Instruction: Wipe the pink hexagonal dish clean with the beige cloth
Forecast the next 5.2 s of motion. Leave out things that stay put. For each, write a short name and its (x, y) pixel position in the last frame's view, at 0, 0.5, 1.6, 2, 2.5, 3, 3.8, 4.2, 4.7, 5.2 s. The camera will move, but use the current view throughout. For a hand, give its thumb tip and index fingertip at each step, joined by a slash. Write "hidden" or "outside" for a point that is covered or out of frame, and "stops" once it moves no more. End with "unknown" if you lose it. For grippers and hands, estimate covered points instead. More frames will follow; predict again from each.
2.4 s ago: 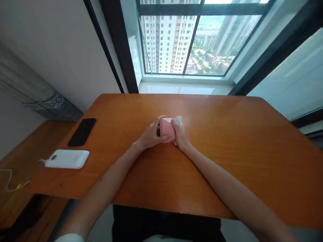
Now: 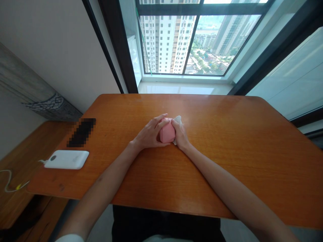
left hand: (169, 144)/(170, 120) (171, 138)/(165, 117) (169, 150)/(170, 120) (172, 141)/(169, 119) (168, 150)/(169, 119) (171, 138)/(166, 118) (171, 137)/(166, 117) (168, 149)/(168, 117) (170, 136)/(165, 118) (169, 145)/(168, 118)

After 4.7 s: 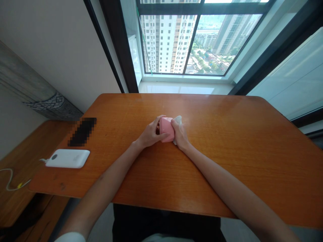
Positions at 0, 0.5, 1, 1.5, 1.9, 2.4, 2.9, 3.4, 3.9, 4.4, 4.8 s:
left hand: (171, 136)/(166, 118) (169, 145)/(169, 118) (170, 135)/(166, 114) (170, 144)/(168, 117) (169, 142)/(166, 114) (171, 138)/(166, 117) (171, 142)/(167, 117) (169, 144)/(169, 117) (169, 145)/(168, 117) (171, 137)/(165, 114) (172, 137)/(167, 117)

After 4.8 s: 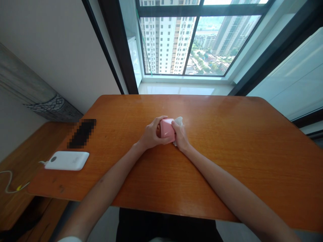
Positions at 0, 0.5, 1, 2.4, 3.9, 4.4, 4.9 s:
left hand: (172, 139)/(167, 118) (170, 148)/(169, 118) (172, 142)/(169, 118) (171, 140)/(166, 116) (170, 138)/(166, 118) (170, 145)/(167, 116) (172, 142)/(166, 115)

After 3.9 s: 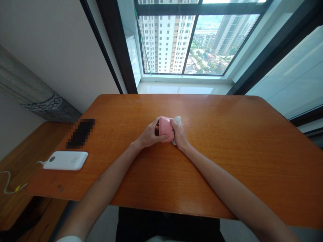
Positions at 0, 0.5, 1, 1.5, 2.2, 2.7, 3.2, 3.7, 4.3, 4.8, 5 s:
left hand: (169, 137)/(165, 118) (169, 144)/(166, 116) (171, 142)/(165, 115) (171, 142)/(166, 117) (171, 143)/(166, 117) (169, 146)/(167, 117) (170, 134)/(165, 117) (170, 145)/(168, 118) (168, 148)/(166, 116) (170, 136)/(165, 116) (170, 148)/(166, 115)

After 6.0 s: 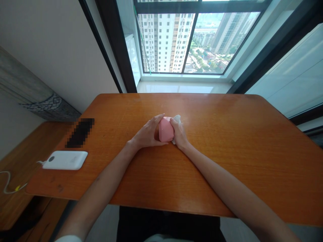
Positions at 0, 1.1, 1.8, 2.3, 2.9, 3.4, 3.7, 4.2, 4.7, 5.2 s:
left hand: (168, 145)/(165, 114) (169, 135)/(165, 119) (171, 143)/(166, 116) (168, 149)/(167, 116) (170, 137)/(164, 114) (171, 141)/(165, 116) (170, 145)/(165, 114) (170, 136)/(165, 118) (169, 145)/(167, 117) (168, 147)/(166, 115)

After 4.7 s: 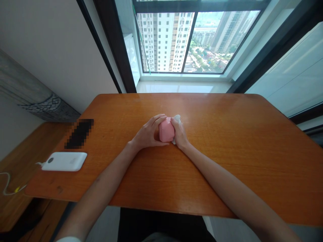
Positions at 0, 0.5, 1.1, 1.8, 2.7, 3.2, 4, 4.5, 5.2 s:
left hand: (169, 145)/(167, 117) (168, 148)/(166, 115) (169, 138)/(163, 115) (168, 133)/(164, 118) (169, 140)/(163, 114) (169, 134)/(164, 118) (168, 135)/(164, 118) (169, 145)/(167, 117) (168, 145)/(166, 116)

